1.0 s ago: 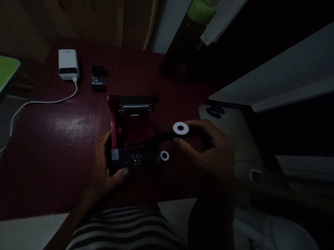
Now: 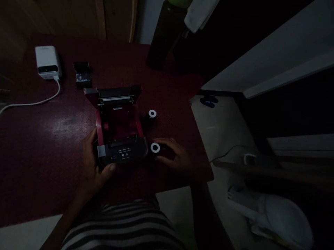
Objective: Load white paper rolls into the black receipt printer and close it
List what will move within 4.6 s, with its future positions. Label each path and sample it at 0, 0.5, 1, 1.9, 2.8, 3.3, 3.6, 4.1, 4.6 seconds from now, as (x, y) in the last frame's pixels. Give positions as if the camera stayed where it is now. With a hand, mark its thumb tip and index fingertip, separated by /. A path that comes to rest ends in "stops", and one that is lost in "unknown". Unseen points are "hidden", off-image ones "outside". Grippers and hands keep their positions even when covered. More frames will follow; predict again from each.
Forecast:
black receipt printer: (119, 129) (119, 131) (119, 129) (119, 130) (120, 134) (122, 136) (121, 136) (121, 136) (120, 131)
white paper roll with dark outer layer: (155, 148) (121, 130) (114, 128) hidden hidden hidden hidden hidden (116, 132)
left hand: (115, 163)/(97, 128) (116, 165)/(97, 129) (115, 164)/(97, 130) (74, 108)/(84, 94) (105, 135)/(99, 118) (103, 145)/(100, 128) (101, 145)/(100, 127) (101, 144)/(99, 129) (100, 151)/(97, 129)
right hand: (157, 154)/(153, 144) (135, 135)/(125, 129) (123, 127)/(116, 129) (128, 141)/(120, 146) (128, 150)/(122, 146) (142, 154)/(144, 142) (142, 154)/(142, 143) (143, 153)/(142, 143) (140, 135)/(127, 130)

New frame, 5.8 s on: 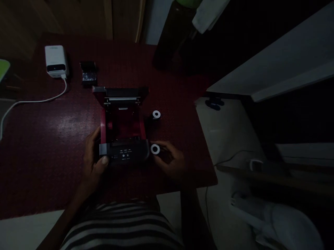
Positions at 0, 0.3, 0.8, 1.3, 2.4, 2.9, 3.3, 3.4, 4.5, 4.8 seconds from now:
black receipt printer: (123, 129) (123, 129) (124, 129) (123, 130) (121, 132) (122, 134) (123, 134) (122, 135) (125, 136) (124, 131)
white paper roll with dark outer layer: (156, 116) (156, 116) (174, 119) (119, 128) hidden hidden hidden hidden (121, 132) (121, 132)
left hand: (106, 156)/(100, 128) (107, 156)/(101, 127) (107, 157)/(101, 127) (108, 157)/(101, 128) (88, 90)/(100, 87) (108, 134)/(100, 116) (108, 134)/(104, 117) (108, 135)/(104, 117) (108, 142)/(105, 123) (102, 144)/(101, 125)
right hand: (153, 155)/(151, 145) (162, 146)/(162, 132) (167, 125)/(164, 115) (125, 129)/(119, 132) (124, 145)/(117, 151) (123, 153)/(122, 153) (122, 152)/(123, 151) (122, 152)/(122, 151) (151, 147)/(147, 147) (134, 134)/(124, 132)

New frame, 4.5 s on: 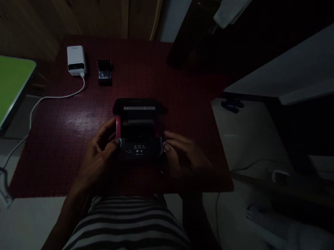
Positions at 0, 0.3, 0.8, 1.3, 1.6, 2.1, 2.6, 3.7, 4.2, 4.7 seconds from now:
black receipt printer: (139, 132) (138, 127) (138, 126) (139, 126) (138, 126) (138, 125) (138, 125) (139, 124) (139, 125) (139, 130)
white paper roll with dark outer layer: (139, 125) (139, 125) (133, 122) (156, 114) (183, 110) (174, 118) stops
white paper roll with dark outer layer: (165, 147) (165, 147) (165, 147) (165, 147) (165, 147) (165, 147) (185, 144) (135, 124) hidden hidden
left hand: (124, 137)/(120, 118) (118, 138)/(117, 120) (127, 152)/(116, 122) (126, 150)/(116, 122) (125, 150)/(117, 121) (127, 150)/(118, 122) (126, 150)/(117, 122) (126, 152)/(115, 122) (112, 92)/(118, 81) (124, 130)/(118, 113)
right hand: (167, 144)/(163, 144) (150, 130)/(139, 128) (137, 125)/(129, 122) (160, 121)/(156, 109) (179, 116)/(184, 106) (179, 137)/(178, 130) (175, 150)/(176, 138) (141, 125)/(130, 127) (148, 138)/(139, 141) (149, 144)/(140, 143)

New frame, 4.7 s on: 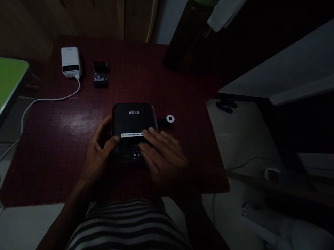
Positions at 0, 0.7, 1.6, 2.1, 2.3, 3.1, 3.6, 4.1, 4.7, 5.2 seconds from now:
white paper roll with dark outer layer: (170, 120) (170, 120) (170, 120) (170, 120) (170, 120) (170, 120) (171, 119) (132, 129) (132, 125) (134, 128)
white paper roll with dark outer layer: hidden hidden (134, 127) (129, 124) (129, 124) (167, 149) stops
left hand: (120, 134)/(113, 115) (115, 145)/(113, 125) (115, 145)/(113, 126) (121, 154)/(113, 127) (121, 154)/(113, 126) (120, 154)/(111, 126) (120, 155)/(113, 126) (120, 155)/(113, 127) (121, 154)/(112, 127) (102, 110)/(100, 87)
right hand: (145, 147)/(136, 146) (163, 152)/(161, 139) (144, 130)/(131, 127) (133, 126)/(126, 126) (134, 128)/(125, 124) (168, 162)/(167, 143) (165, 125)/(166, 118) (143, 132)/(134, 131) (136, 126)/(131, 133) (139, 142)/(128, 144)

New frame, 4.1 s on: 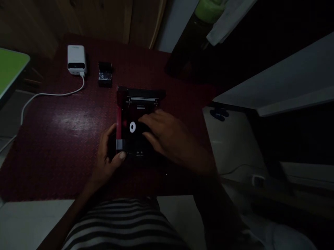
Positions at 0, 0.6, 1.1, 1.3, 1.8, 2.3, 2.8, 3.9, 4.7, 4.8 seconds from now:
white paper roll with dark outer layer: (136, 127) (134, 124) (138, 126) (138, 126) (138, 126) (138, 126) (138, 126) (138, 126) (164, 121) (189, 113)
left hand: (124, 152)/(117, 125) (124, 151)/(116, 124) (112, 106)/(109, 84) (118, 91)/(125, 86) (125, 114)/(121, 108) (124, 130)/(119, 113) (121, 140)/(116, 122) (120, 140)/(118, 122) (128, 156)/(117, 123) (129, 155)/(117, 123)
right hand: (146, 131)/(137, 130) (138, 126)/(133, 132) (142, 140)/(132, 142) (143, 137)/(129, 136) (143, 143)/(138, 151) (141, 146)/(140, 149) (171, 148)/(167, 147) (153, 129)/(143, 126) (163, 126)/(161, 115) (177, 121)/(183, 110)

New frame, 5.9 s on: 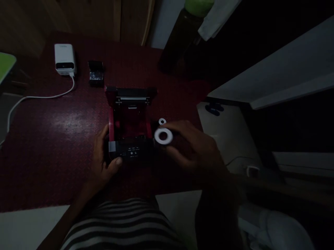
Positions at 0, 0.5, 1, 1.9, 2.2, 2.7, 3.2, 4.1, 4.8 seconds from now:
white paper roll with dark outer layer: (163, 137) (126, 126) hidden hidden hidden hidden hidden (127, 124) (187, 151)
left hand: (121, 156)/(109, 125) (122, 158)/(108, 125) (120, 158)/(108, 126) (119, 130)/(110, 114) (120, 131)/(113, 115) (115, 144)/(110, 123) (116, 143)/(112, 123) (114, 145)/(109, 124) (114, 145)/(109, 124)
right hand: (163, 142)/(155, 132) (132, 128)/(126, 131) unknown

